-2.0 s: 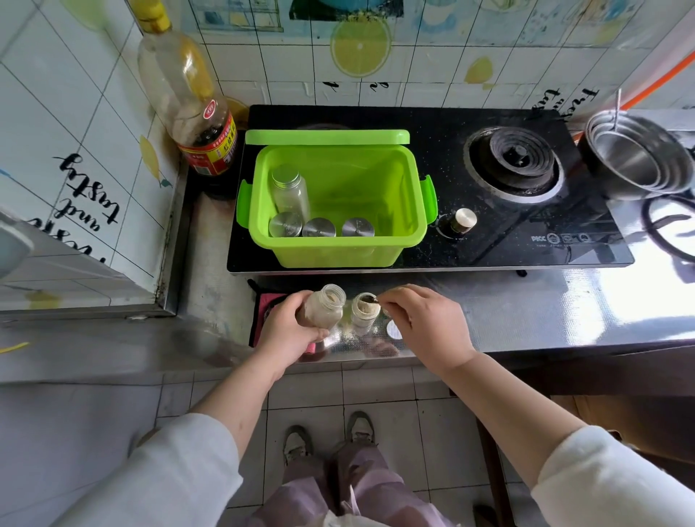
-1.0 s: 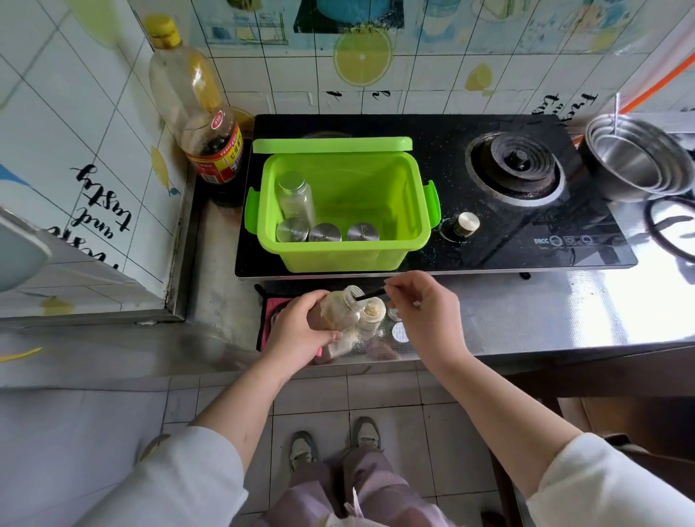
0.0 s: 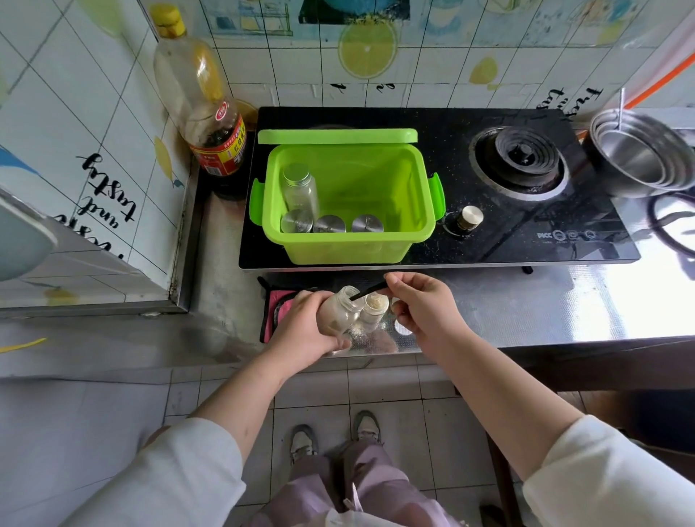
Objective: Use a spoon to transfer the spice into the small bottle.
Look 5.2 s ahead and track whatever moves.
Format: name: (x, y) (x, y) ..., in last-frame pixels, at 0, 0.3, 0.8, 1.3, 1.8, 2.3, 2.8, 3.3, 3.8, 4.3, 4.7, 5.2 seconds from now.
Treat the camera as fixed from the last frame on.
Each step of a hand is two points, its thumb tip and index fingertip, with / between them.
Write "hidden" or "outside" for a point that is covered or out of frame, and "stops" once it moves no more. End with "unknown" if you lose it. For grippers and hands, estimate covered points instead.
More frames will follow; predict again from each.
small black spoon: (368, 291) (370, 290) (382, 288) (393, 288) (406, 287) (401, 288) (393, 298) (404, 280) (377, 283) (369, 285) (372, 292) (377, 290)
left hand: (352, 343)/(336, 296) (348, 341)/(335, 296) (349, 338)/(338, 292) (356, 337)/(345, 291) (350, 335)/(335, 291) (349, 331)/(330, 292) (351, 327)/(331, 292) (348, 327)/(331, 289) (358, 335)/(331, 294) (345, 327)/(336, 290) (344, 333)/(334, 297) (342, 333)/(330, 291)
right hand: (386, 277)/(385, 283) (393, 275)/(393, 284) (406, 274)/(406, 284) (421, 277)/(422, 288) (434, 277)/(436, 287) (424, 276)/(428, 285) (397, 298)/(402, 296) (424, 272)/(431, 281) (398, 272)/(408, 282) (384, 276)/(395, 285) (385, 287)/(397, 292) (399, 286)/(409, 293)

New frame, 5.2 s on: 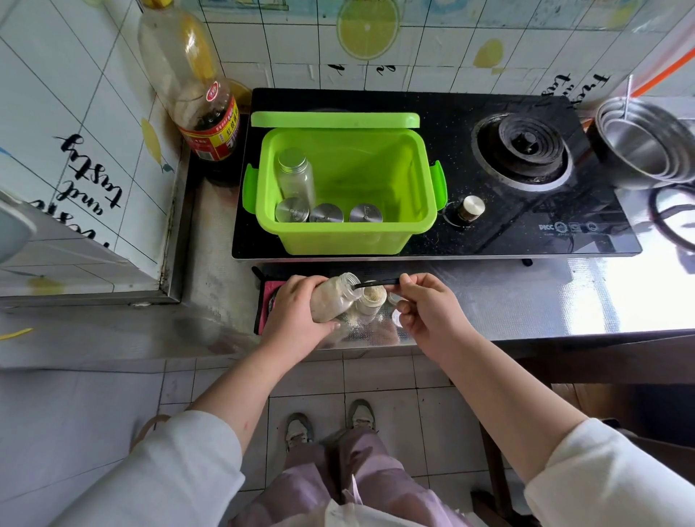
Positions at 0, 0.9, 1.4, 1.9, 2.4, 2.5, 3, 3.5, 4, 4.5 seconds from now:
small black spoon: (375, 283) (399, 279) (406, 281) (389, 288) (391, 293) (388, 291) (386, 271) (369, 283) (378, 283) (388, 278)
right hand: (398, 278)/(408, 285) (430, 276)/(438, 283) (433, 274)/(441, 283) (392, 287)/(399, 286) (396, 292)/(400, 294) (399, 290)/(405, 292) (417, 257)/(426, 270) (384, 276)/(395, 285) (394, 277)/(405, 284) (411, 276)/(422, 280)

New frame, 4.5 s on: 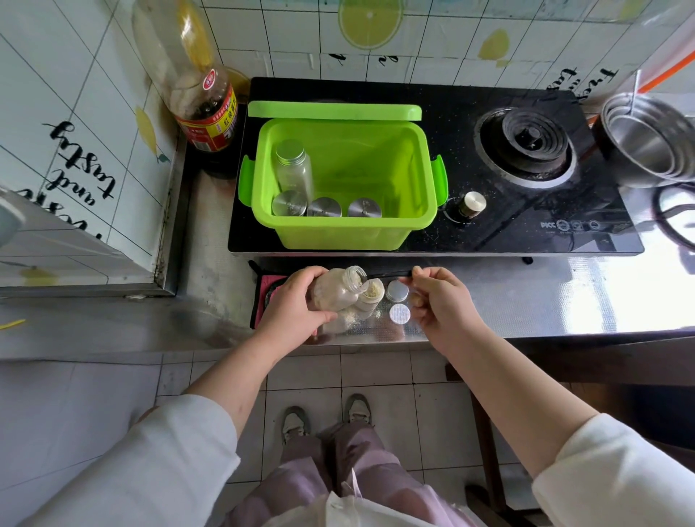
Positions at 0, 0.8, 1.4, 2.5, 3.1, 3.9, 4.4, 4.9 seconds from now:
small black spoon: (386, 275) (402, 276) (404, 279) (388, 286) (400, 273) (368, 280) (381, 281) (380, 277)
left hand: (335, 317)/(328, 275) (335, 318)/(327, 278) (330, 317)/(315, 282) (331, 318)/(315, 283) (327, 320)/(314, 284) (344, 322)/(333, 279) stops
right hand: (409, 272)/(421, 277) (431, 274)/(440, 280) (431, 272)/(440, 281) (394, 286)/(400, 287) (419, 266)/(427, 273) (379, 275)/(389, 283) (399, 275)/(411, 284) (405, 273)/(416, 280)

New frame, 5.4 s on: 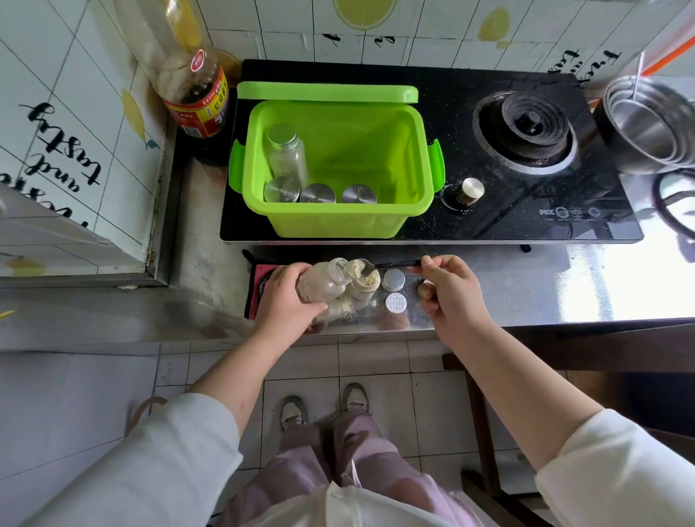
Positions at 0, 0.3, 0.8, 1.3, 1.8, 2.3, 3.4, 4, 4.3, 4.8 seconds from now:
small black spoon: (391, 265) (403, 265) (387, 272) (387, 279) (393, 271) (372, 272) (384, 271) (399, 268) (388, 273) (390, 280)
left hand: (326, 304)/(314, 267) (323, 305)/(308, 275) (326, 306)/(310, 277) (325, 307)/(309, 279) (323, 306)/(310, 274) (337, 313)/(324, 276) (334, 313)/(320, 275) (330, 314)/(313, 278) stops
right hand: (422, 261)/(432, 269) (435, 257)/(443, 266) (398, 273)/(405, 275) (397, 283)/(402, 282) (414, 275)/(418, 279) (395, 263)/(404, 273) (415, 267)/(424, 277) (431, 261)/(439, 273) (407, 271)/(417, 277) (399, 285)/(405, 287)

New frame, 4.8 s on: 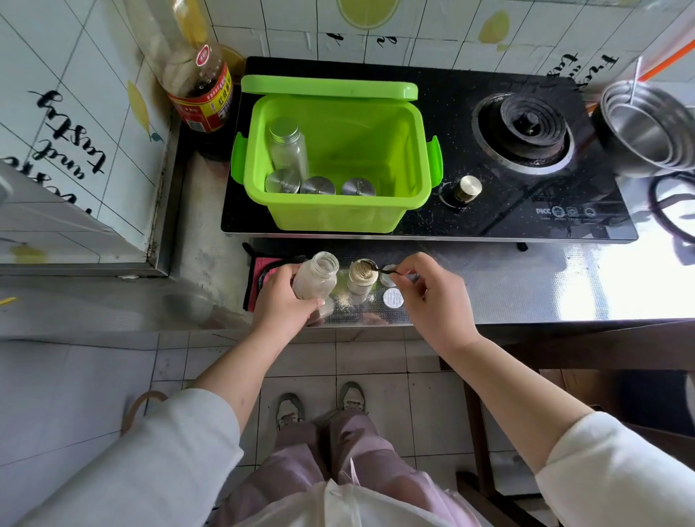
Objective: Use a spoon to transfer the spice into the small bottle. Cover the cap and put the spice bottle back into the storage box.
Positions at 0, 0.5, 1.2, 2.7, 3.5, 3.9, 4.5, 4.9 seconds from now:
clear glass spice jar: (315, 276) (312, 277) (310, 280) (314, 281) (304, 281) (287, 275) (282, 277) (289, 282)
small black spoon: (387, 272) (392, 268) (381, 277) (391, 269) (340, 266) (350, 265) (331, 284) (319, 286)
left hand: (325, 303)/(308, 273) (323, 303)/(307, 273) (319, 305)/(303, 273) (324, 305)/(310, 270) (308, 301)/(299, 273) (303, 296)/(283, 271) (298, 295)/(279, 272) (302, 304)/(286, 277)
right hand: (396, 277)/(401, 279) (408, 273)/(412, 277) (395, 281)/(397, 282) (409, 277)/(412, 281) (370, 257)/(379, 269) (380, 281)/(383, 284) (339, 309)/(339, 313) (324, 317)/(322, 321)

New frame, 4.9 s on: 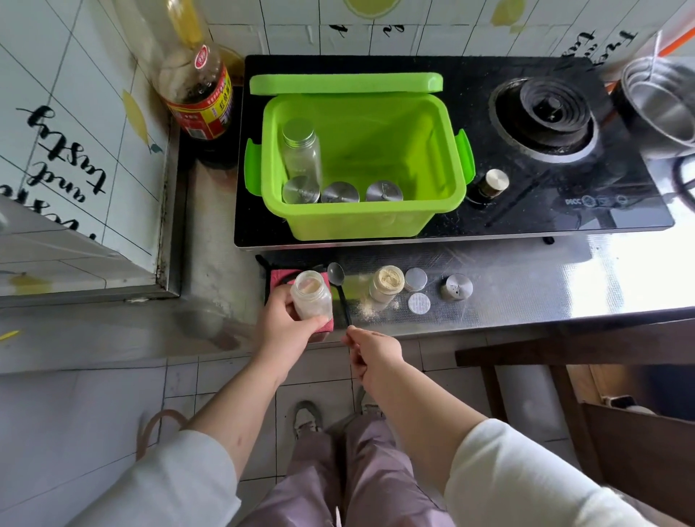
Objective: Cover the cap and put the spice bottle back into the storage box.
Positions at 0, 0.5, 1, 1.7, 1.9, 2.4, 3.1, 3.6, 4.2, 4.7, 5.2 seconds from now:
clear glass spice jar: (312, 297) (361, 305) (399, 316) (399, 319) (399, 317) (407, 317) (417, 318) (413, 315) (398, 317) (390, 319) (405, 320)
white round seal liner: (419, 303) (419, 303) (419, 303) (418, 305) (419, 308) (434, 293) (438, 306) (429, 306) (400, 311) (392, 310) hidden
plain silver screw cap: (416, 279) (416, 279) (416, 279) (416, 279) (416, 279) (416, 279) (416, 279) (416, 279) (415, 279) (422, 281) (418, 310)
left hand: (327, 319)/(308, 290) (372, 334)/(357, 296) (405, 346)/(395, 304) (412, 346)/(392, 307) (409, 344)/(394, 304) (419, 345)/(399, 304) (427, 344)/(408, 301) (424, 342)/(408, 301) (406, 346)/(397, 301) (397, 348)/(386, 305) (417, 350)/(409, 307)
right hand: (349, 330)/(348, 334) (447, 302)/(454, 292) (451, 295)/(464, 267) (412, 310)/(423, 288) (411, 313)/(423, 290) (434, 303)/(430, 284) (439, 314)/(428, 289) (434, 316)/(419, 285) (431, 289)/(413, 274) (422, 288)/(415, 269) (423, 322)/(400, 299)

